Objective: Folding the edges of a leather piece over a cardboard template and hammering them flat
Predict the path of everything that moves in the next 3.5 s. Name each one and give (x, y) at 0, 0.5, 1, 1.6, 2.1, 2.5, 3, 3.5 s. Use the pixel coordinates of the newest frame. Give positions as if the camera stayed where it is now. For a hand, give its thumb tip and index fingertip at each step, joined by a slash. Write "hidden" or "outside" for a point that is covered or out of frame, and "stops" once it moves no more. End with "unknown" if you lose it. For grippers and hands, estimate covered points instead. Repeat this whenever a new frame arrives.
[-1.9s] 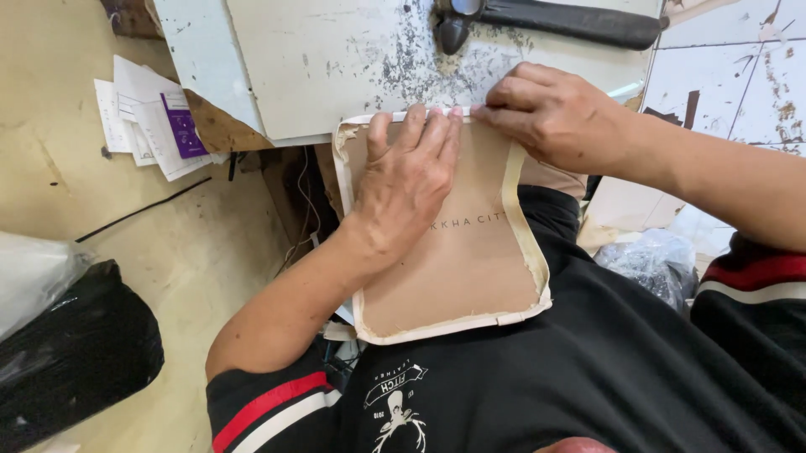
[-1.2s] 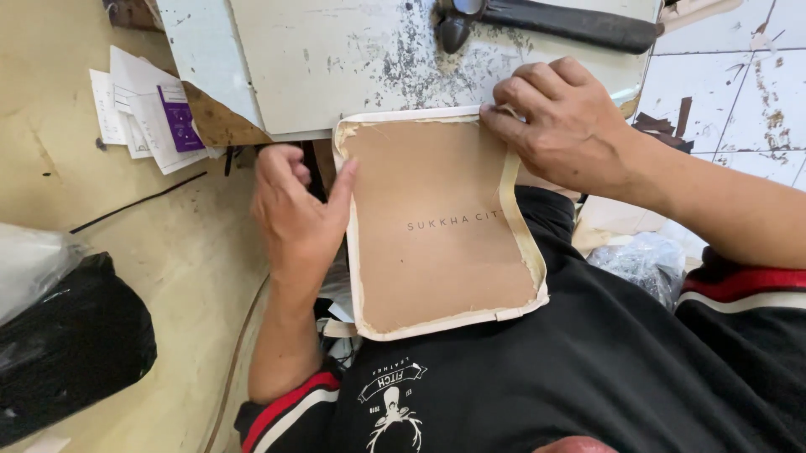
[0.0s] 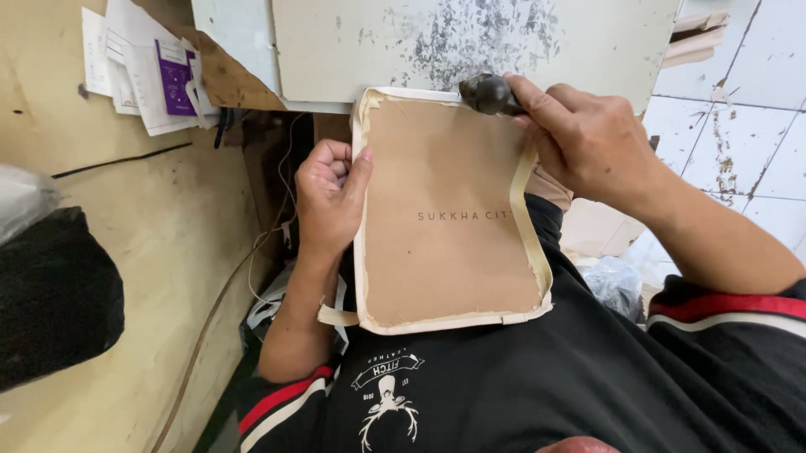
tan panel with cream leather edging: (445, 211) (442, 211) (442, 212) (444, 214) (448, 222) (438, 265) (399, 210) (448, 262)
black ball-peen hammer: (535, 104) (466, 93) (476, 98) (529, 92) (609, 28) (612, 17) (608, 28) (608, 28)
left hand: (368, 151)/(360, 165) (369, 150)/(361, 165) (370, 150)/(363, 165) (373, 159)/(361, 173) (373, 194)/(366, 190) (350, 246)/(337, 234) (317, 300)/(269, 257) outside
right hand: (526, 120)/(511, 76) (456, 110)/(442, 62) (460, 110)/(443, 66) (516, 103)/(499, 61) (585, 13)/outside (576, 9)/(596, 11) (489, 187)/(488, 173) (425, 191)/(435, 192)

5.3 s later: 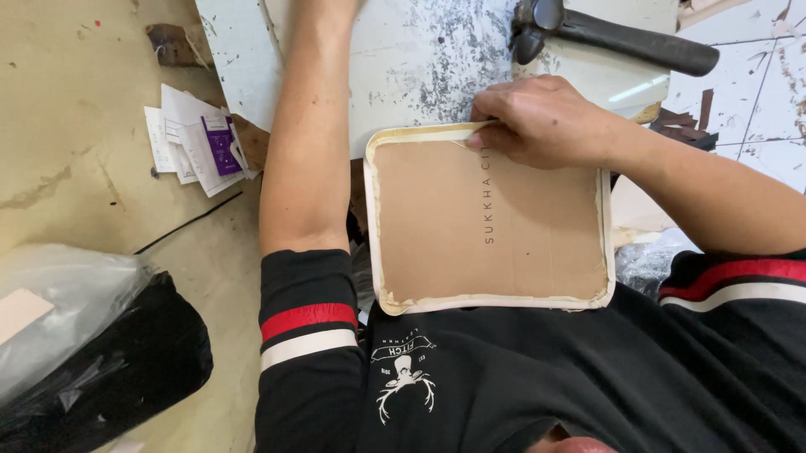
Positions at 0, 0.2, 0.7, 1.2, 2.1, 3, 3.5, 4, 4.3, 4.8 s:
right hand: (474, 140)/(492, 129) (476, 139)/(493, 125) (471, 135)/(488, 122) (384, 134)/(388, 121) (394, 150)/(379, 143) (439, 143)/(414, 136) (443, 150)/(425, 135) (431, 145)/(408, 137) (444, 146)/(427, 137) (453, 149)/(445, 140)

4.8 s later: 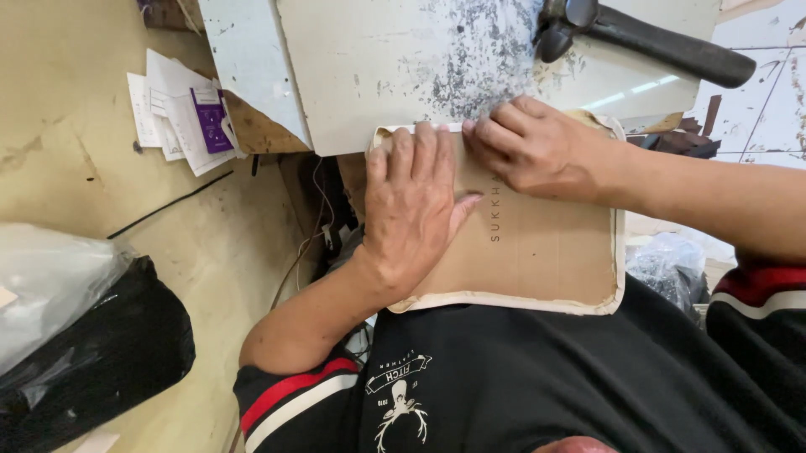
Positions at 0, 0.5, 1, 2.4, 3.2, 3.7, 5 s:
left hand: (485, 199)/(444, 125) (495, 204)/(468, 126) (509, 202)/(493, 124) (541, 202)/(540, 129) (555, 201)/(560, 121) (558, 200)/(563, 120) (556, 205)/(575, 121)
right hand: (478, 140)/(470, 129) (516, 139)/(498, 126) (541, 140)/(514, 130) (568, 149)/(568, 143) (619, 125)/(587, 124) (601, 154)/(584, 130) (621, 144)/(585, 129)

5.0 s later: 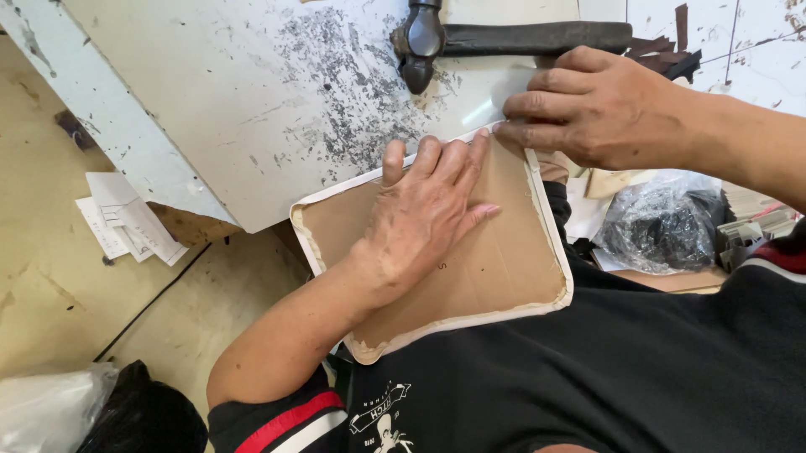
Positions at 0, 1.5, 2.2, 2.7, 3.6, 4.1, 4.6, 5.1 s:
black ball-peen hammer: (499, 40) (574, 126) (515, 145) (486, 139) (419, 158) (373, 171) (417, 166) (484, 146)
left hand: (498, 208)/(484, 127) (495, 222)/(458, 156) (422, 248)/(394, 212) (335, 237)/(320, 237) (336, 232)/(325, 233) (337, 230)/(326, 233) (338, 228)/(326, 226) (336, 229)/(323, 226)
right hand: (540, 134)/(500, 129) (542, 144)/(526, 93) (491, 161)/(468, 121) (472, 154)/(446, 118) (402, 174)/(369, 139) (351, 199)/(322, 162) (389, 188)/(366, 153) (453, 168)/(432, 131)

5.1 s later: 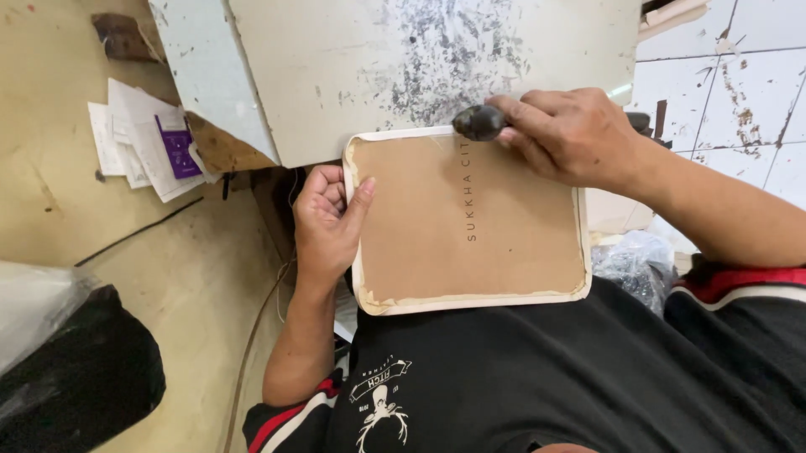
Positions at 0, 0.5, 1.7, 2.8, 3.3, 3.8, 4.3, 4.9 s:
tan panel with cream leather edging: (467, 218) (469, 217) (470, 221) (269, 195) outside (182, 14) (234, 7) (175, 7)
black ball-peen hammer: (539, 123) (590, 124) (565, 98) (595, 26) stops
right hand: (504, 140)/(491, 104) (560, 130)/(544, 96) (520, 115)/(510, 83) (394, 157)/(381, 147) (328, 91)/(322, 62) (411, 68)/(429, 16) (407, 24)/(429, 22) (358, 12)/outside

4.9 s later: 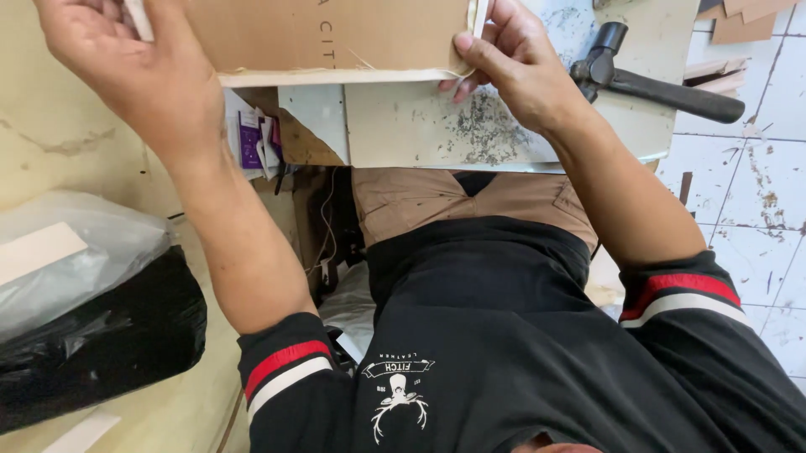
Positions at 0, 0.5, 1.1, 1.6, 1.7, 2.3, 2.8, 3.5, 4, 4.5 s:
tan panel with cream leather edging: (325, 15) (360, 51) (362, 55) (360, 67) (360, 66) (361, 67) stops
left hand: outside (245, 50)/(229, 27) (452, 129)/(442, 112) (453, 144)/(457, 135) (451, 136)/(458, 131) (460, 136)/(455, 123) (464, 138)/(457, 125) (468, 139)/(461, 125) stops
right hand: (457, 42)/(454, 30) (472, 96)/(473, 92) (489, 104)/(509, 85) (475, 125)/(476, 116) (477, 124)/(479, 117) (472, 127)/(477, 122) (473, 126)/(477, 119) (471, 129)/(476, 119) (477, 127)/(478, 123) (482, 129)/(482, 117)

